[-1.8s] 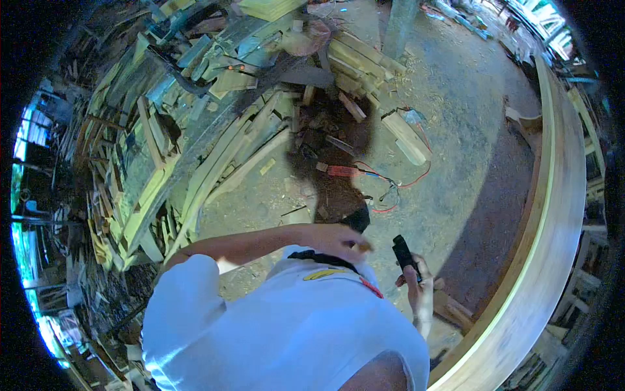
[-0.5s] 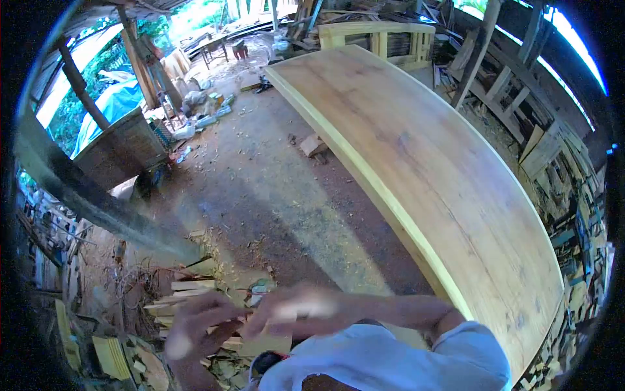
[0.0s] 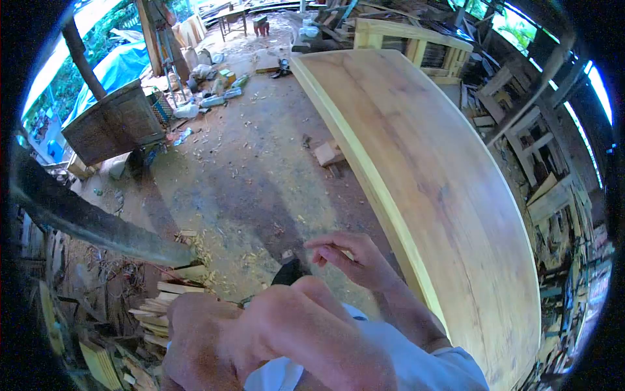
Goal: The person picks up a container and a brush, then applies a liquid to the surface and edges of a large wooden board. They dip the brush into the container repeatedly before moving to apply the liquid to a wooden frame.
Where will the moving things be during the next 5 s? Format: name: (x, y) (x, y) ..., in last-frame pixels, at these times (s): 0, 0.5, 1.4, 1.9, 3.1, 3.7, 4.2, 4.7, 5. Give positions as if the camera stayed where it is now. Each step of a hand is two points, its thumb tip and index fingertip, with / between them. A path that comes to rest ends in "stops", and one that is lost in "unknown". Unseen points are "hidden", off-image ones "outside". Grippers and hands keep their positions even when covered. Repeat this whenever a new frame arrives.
white plastic container: hidden hidden (304, 20) (304, 20) (277, 43) (284, 59) (283, 80) (294, 72) (303, 71)
paintbrush with yellow handle: hidden hidden hidden hidden (284, 18) (270, 25) (266, 37) (298, 56) (309, 62)
left hand: outside outside outside (251, 6)/(252, 8) (272, 28)/(274, 32) (271, 29)/(279, 33) (275, 46)/(277, 53) (289, 41)/(292, 48) (298, 41)/(300, 48)
right hand: (322, 251)/(309, 245) (279, 100)/(274, 101) (271, 35)/(269, 36) (289, 29)/(290, 30) (278, 22)/(278, 21) (271, 23)/(276, 26) (264, 36)/(267, 39) (297, 56)/(300, 58) (308, 61)/(312, 62)

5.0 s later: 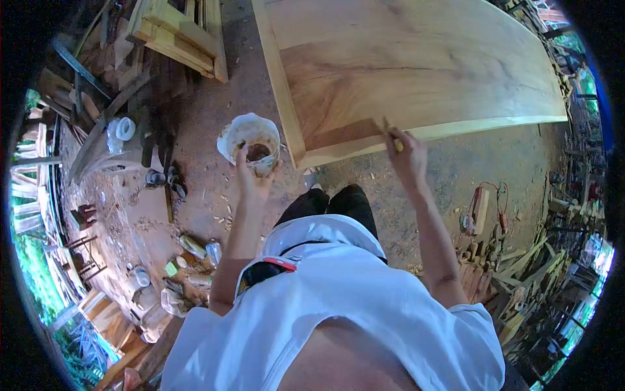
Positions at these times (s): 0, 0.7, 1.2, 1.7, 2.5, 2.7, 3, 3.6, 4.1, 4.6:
white plastic container: (250, 143) (261, 155) (280, 156) (274, 164) (281, 173) (273, 177) (262, 194) (263, 204) (254, 194) (246, 175)
paintbrush with yellow handle: (390, 136) (382, 140) (411, 135) (463, 127) (475, 111) (449, 111) (367, 126) (297, 101) (284, 52) (321, 118)
left hand: (244, 147)/(252, 144) (260, 157)/(266, 151) (284, 161)/(283, 153) (287, 166)/(292, 155) (309, 177)/(306, 161) (296, 188)/(290, 175) (271, 209)/(269, 196) (252, 223)/(255, 208) (239, 211)/(245, 193) (216, 183)/(230, 169)
right hand: (390, 138)/(391, 131) (390, 137)/(386, 138) (413, 144)/(411, 133) (462, 125)/(458, 123) (473, 107)/(471, 108) (447, 108)/(446, 106) (361, 129)/(356, 125) (310, 111)/(299, 106) (284, 57)/(279, 56) (334, 115)/(324, 113)

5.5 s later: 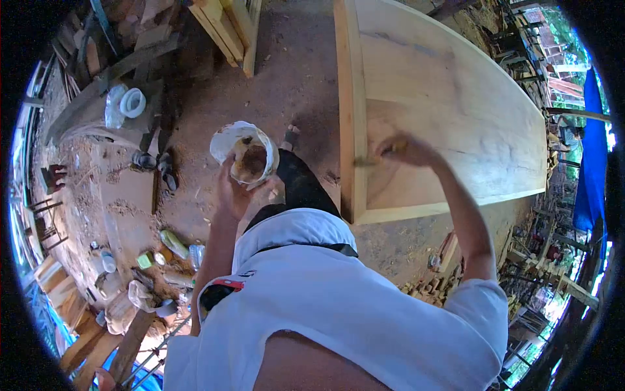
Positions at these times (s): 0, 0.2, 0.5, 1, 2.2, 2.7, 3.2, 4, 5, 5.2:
white plastic container: (245, 153) (238, 128) (258, 71) (283, 35) outside outside (344, 3) (343, 6) (341, 25) (325, 43)
paintbrush with yellow handle: (376, 155) (369, 70) (364, 45) (376, 71) (404, 160) (398, 21) (389, 123) (390, 38) (381, 148) (382, 218)
left hand: (229, 154)/(247, 147) (224, 129)/(241, 127) (243, 74)/(256, 80) (267, 36)/(276, 48) outside/(332, 5) outside/(329, 6) outside/(340, 12) outside/(339, 14) (336, 13)/(338, 32) (320, 32)/(324, 50)
right hand: (384, 159)/(380, 155) (374, 70)/(370, 67) (369, 55)/(367, 53) (380, 74)/(375, 73) (414, 158)/(413, 162) (402, 18)/(400, 19) (397, 123)/(393, 125) (391, 35)/(391, 38) (389, 154)/(387, 155) (386, 217)/(386, 217)

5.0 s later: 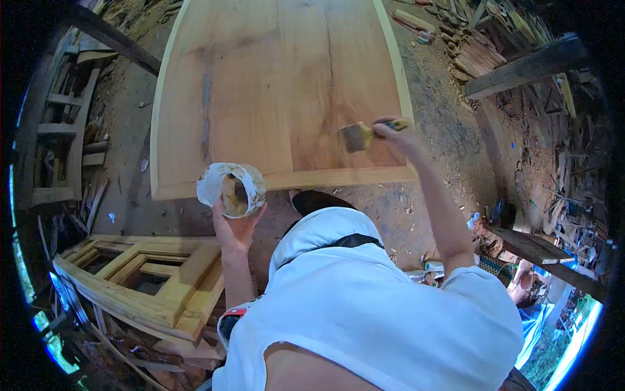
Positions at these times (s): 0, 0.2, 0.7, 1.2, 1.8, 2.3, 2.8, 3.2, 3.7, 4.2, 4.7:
white plastic container: (232, 190) (259, 203) (314, 216) (365, 162) (359, 139) (358, 111) (365, 132) (416, 78) stops
paintbrush with yellow handle: (369, 132) (429, 131) (438, 104) (416, 87) (407, 67) (414, 61) (387, 3) (393, 18) (386, 7) outside (383, 23)
left hand: (216, 196)/(233, 184) (248, 213)/(260, 198) (313, 227)/(321, 213) (385, 163)/(382, 149) (379, 138)/(371, 129) (376, 106)/(366, 105) (384, 120)/(369, 126) (448, 50)/(435, 56) outside outside outside
right hand: (377, 125)/(375, 125) (430, 128)/(427, 125) (436, 107)/(434, 102) (418, 82)/(414, 83) (410, 60)/(406, 62) (417, 61)/(411, 59) outside (392, 13)/(390, 15) (384, 2)/(381, 5) outside (380, 19)/(377, 22)

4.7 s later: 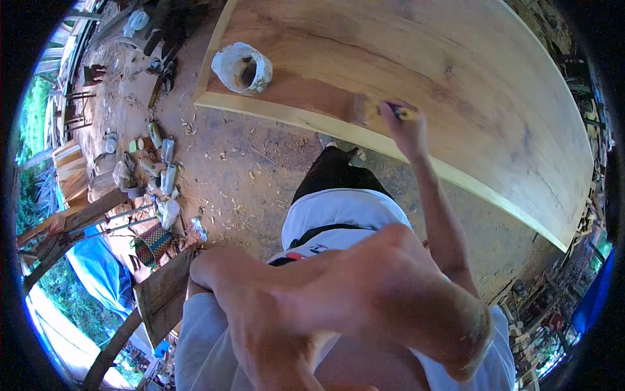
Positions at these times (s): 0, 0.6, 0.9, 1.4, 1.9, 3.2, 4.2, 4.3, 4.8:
white plastic container: (242, 68) (243, 71) (242, 74) (297, 45) (300, 45) (402, 145) (308, 70) (305, 63) (282, 47)
paintbrush with yellow handle: (381, 110) (463, 150) (351, 104) (470, 173) (395, 137) (487, 185) (475, 122) (497, 133) (349, 26)
left hand: (355, 285)/(367, 222) (233, 73)/(234, 75) (236, 72)/(244, 69) (277, 50)/(298, 41) (275, 41)/(295, 32) (407, 143)/(380, 122) (294, 64)/(276, 66) (290, 57)/(273, 59) (264, 43)/(258, 45)
right hand: (387, 106)/(387, 106) (465, 144)/(468, 144) (351, 105)/(349, 100) (476, 171)/(474, 170) (401, 139)/(399, 136) (498, 189)/(492, 181) (485, 117)/(480, 121) (500, 124)/(497, 129) (347, 23)/(350, 20)

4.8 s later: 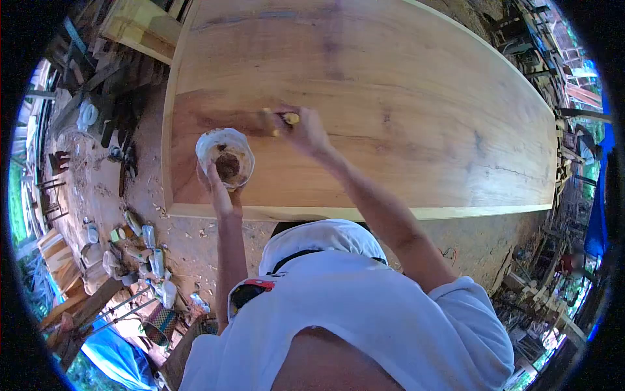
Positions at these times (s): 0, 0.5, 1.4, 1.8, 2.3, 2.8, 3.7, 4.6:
white plastic container: (225, 158) (229, 142) (225, 143) (221, 148) (228, 143) (221, 153) (260, 150) (362, 179)
paintbrush with yellow handle: (278, 119) (434, 130) (399, 93) (305, 59) (359, 56) (269, 23) (438, 111) (457, 177)
left hand: (208, 163)/(203, 157) (211, 146)/(209, 140) (209, 145)/(207, 140) (205, 155)/(204, 146) (209, 145)/(209, 141) (204, 158)/(205, 152) (240, 151)/(241, 140) (355, 178)/(348, 164)
right hand: (275, 118)/(278, 111) (435, 122)/(434, 123) (404, 83)/(402, 88) (297, 54)/(308, 50) (366, 44)/(365, 49) (260, 26)/(270, 20) (437, 103)/(439, 103) (456, 177)/(458, 174)

